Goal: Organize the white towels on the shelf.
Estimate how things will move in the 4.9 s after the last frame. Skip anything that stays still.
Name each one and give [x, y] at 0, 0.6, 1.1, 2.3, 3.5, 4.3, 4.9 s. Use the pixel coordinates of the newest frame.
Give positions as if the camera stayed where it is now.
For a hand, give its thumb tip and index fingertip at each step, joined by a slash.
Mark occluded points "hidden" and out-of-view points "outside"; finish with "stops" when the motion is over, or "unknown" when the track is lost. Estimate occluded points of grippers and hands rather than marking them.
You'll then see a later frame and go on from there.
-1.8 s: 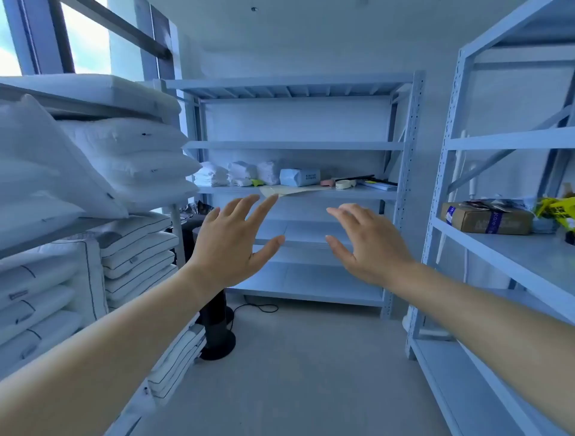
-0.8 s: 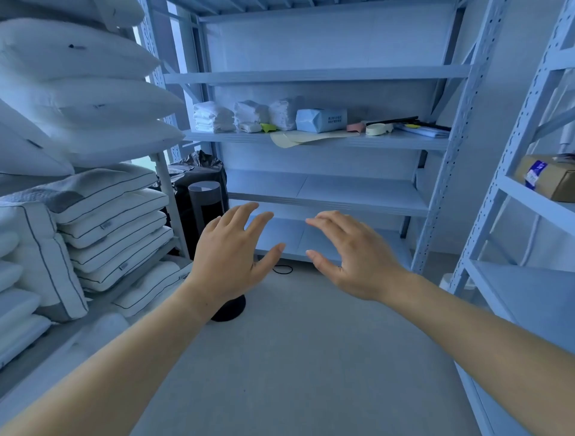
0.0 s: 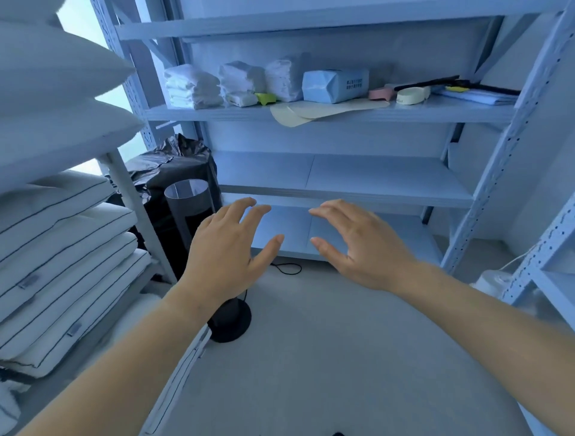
left hand: [280, 234]/[266, 208] [303, 143]/[294, 136] [282, 126]/[276, 121] [240, 95]/[236, 89] [210, 82]/[206, 75] [198, 96]/[197, 82] [197, 98]/[197, 82]
right hand: [314, 238]/[314, 212] [318, 145]/[316, 136] [292, 129]/[292, 122] [244, 92]/[243, 87] [217, 81]/[214, 75] [208, 95]/[200, 80] [208, 95]/[199, 78]

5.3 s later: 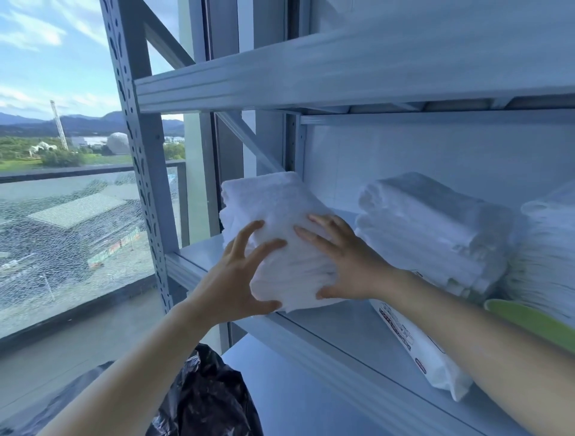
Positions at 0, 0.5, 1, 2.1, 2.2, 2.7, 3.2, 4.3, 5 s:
stack of large folded white towels: [281, 243] [280, 241] [285, 245] [296, 247] [296, 246] [298, 248] [299, 241] [295, 233] [285, 226]
left hand: [281, 307]/[287, 243] [272, 301]/[288, 250] [268, 298]/[293, 256] [271, 258]/[271, 213] [262, 246]/[269, 211] [279, 241]/[274, 208] [277, 236]/[279, 198] [278, 273]/[287, 228] [269, 267]/[272, 218]
right hand: [316, 298]/[296, 225] [324, 289]/[299, 229] [334, 291]/[306, 233] [296, 247]/[294, 209] [299, 236]/[296, 206] [298, 237]/[296, 204] [296, 235]/[299, 204] [323, 289]/[311, 217] [302, 270]/[295, 219]

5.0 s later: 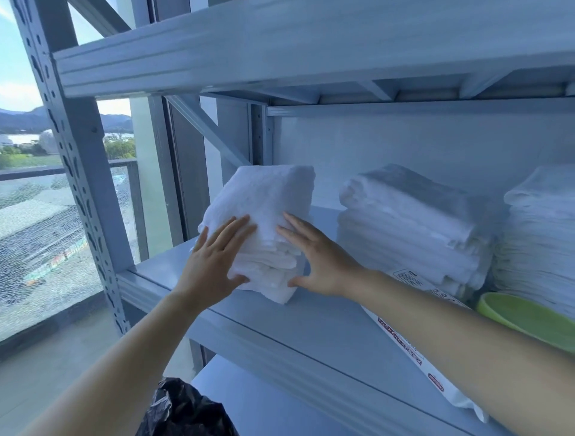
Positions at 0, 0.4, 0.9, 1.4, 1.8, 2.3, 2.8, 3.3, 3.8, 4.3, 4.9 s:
stack of large folded white towels: [263, 230] [259, 228] [250, 225] stops
stack of small folded white towels: [416, 230] [416, 230] [416, 230] [416, 230] [416, 230] [421, 225] [412, 221] [400, 219] [393, 218] [396, 218] [400, 218]
left hand: [248, 279]/[249, 223] [244, 280]/[246, 218] [265, 261]/[279, 211] [360, 246]/[369, 206] [458, 250]/[465, 211] [474, 285]/[464, 225] [412, 260]/[425, 218] [384, 255]/[399, 206] [376, 251]/[397, 217] [378, 243]/[386, 214] [427, 309]/[431, 296]
right hand: [288, 281]/[276, 223] [285, 278]/[271, 231] [304, 265]/[294, 221] [410, 229]/[401, 192] [471, 264]/[467, 209] [470, 272]/[464, 213] [448, 278]/[435, 211] [425, 256]/[423, 200] [412, 257]/[405, 207] [421, 262]/[411, 216] [445, 297]/[428, 273]

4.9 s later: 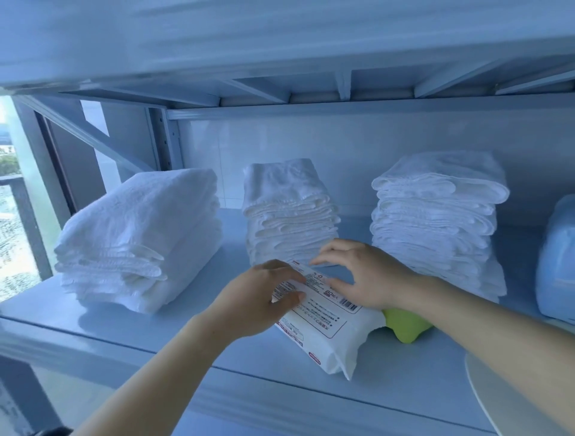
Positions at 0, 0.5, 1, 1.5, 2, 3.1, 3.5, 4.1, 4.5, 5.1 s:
white pack of wet wipes: [322, 316] [322, 316] [322, 316] [322, 316] [322, 316] [322, 316] [322, 316] [318, 314] [318, 313] [315, 289]
left hand: [304, 292]/[309, 279] [281, 236]/[281, 209] [275, 248]/[285, 196] [257, 242]/[274, 202] [281, 244]/[286, 216] [361, 374]/[343, 318] [346, 366]/[341, 321] [356, 392]/[343, 325] [338, 370]/[336, 322] [311, 301]/[311, 273]
right hand: [321, 278]/[308, 259] [315, 240]/[305, 202] [312, 250]/[300, 197] [297, 248]/[287, 205] [308, 252]/[299, 216] [369, 351]/[340, 306] [374, 345]/[344, 312] [367, 338]/[343, 313] [364, 336]/[344, 316] [344, 303]/[326, 260]

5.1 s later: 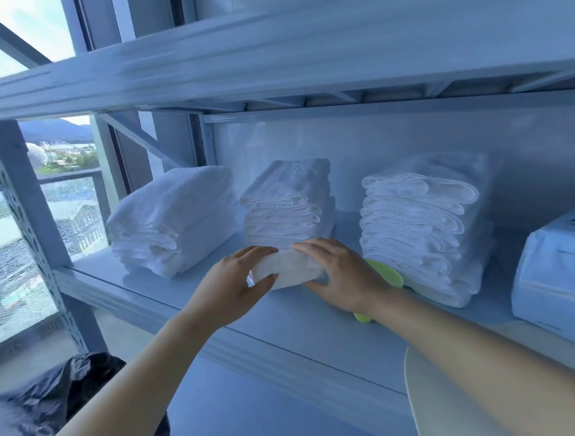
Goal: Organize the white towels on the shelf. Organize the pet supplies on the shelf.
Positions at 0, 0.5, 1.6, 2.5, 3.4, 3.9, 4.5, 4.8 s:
white pack of wet wipes: [286, 268] [268, 256] [252, 265] [252, 279] [251, 289] [250, 273] stops
left hand: [273, 274]/[278, 252] [261, 256]/[254, 217] [231, 231]/[207, 190] [230, 280]/[236, 261] [232, 295]/[244, 276] [282, 256]/[291, 255] [378, 222]/[387, 203] [380, 220]/[397, 195]
right hand: [304, 280]/[292, 244] [284, 251]/[279, 216] [255, 247]/[257, 212] [251, 279]/[248, 265] [245, 302]/[251, 269] [303, 261]/[306, 242] [416, 239]/[411, 209] [431, 248]/[418, 221]

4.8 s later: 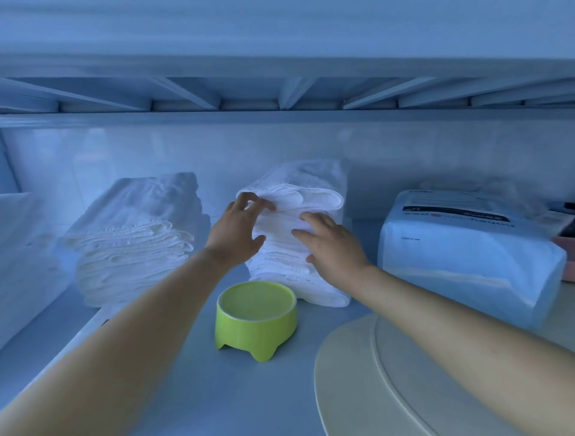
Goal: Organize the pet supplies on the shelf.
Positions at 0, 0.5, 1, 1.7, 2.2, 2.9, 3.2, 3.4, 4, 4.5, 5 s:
tall stack of folded white towels: [296, 232] [308, 225] [309, 224] stops
lime green pet bowl: [256, 318] [256, 318] [256, 318] [256, 319] [254, 322] [253, 317] [252, 311] [250, 304] [250, 318] [255, 322] [252, 324]
left hand: [262, 236]/[273, 207] [282, 236]/[291, 220] [281, 239]/[295, 216] [248, 333]/[255, 314] [235, 348]/[252, 310] [243, 273]/[256, 261] [238, 264]/[259, 250] [225, 271]/[253, 250] [225, 285]/[255, 270] [255, 329]/[266, 318] [249, 356]/[260, 345]
right hand: [313, 255]/[297, 230] [349, 250]/[322, 230] [333, 253]/[320, 226] [274, 351]/[256, 315] [272, 348]/[261, 307] [276, 298]/[271, 269] [283, 292]/[277, 265] [290, 302]/[278, 273] [286, 326]/[287, 325] [287, 336]/[281, 329] [280, 349]/[281, 333]

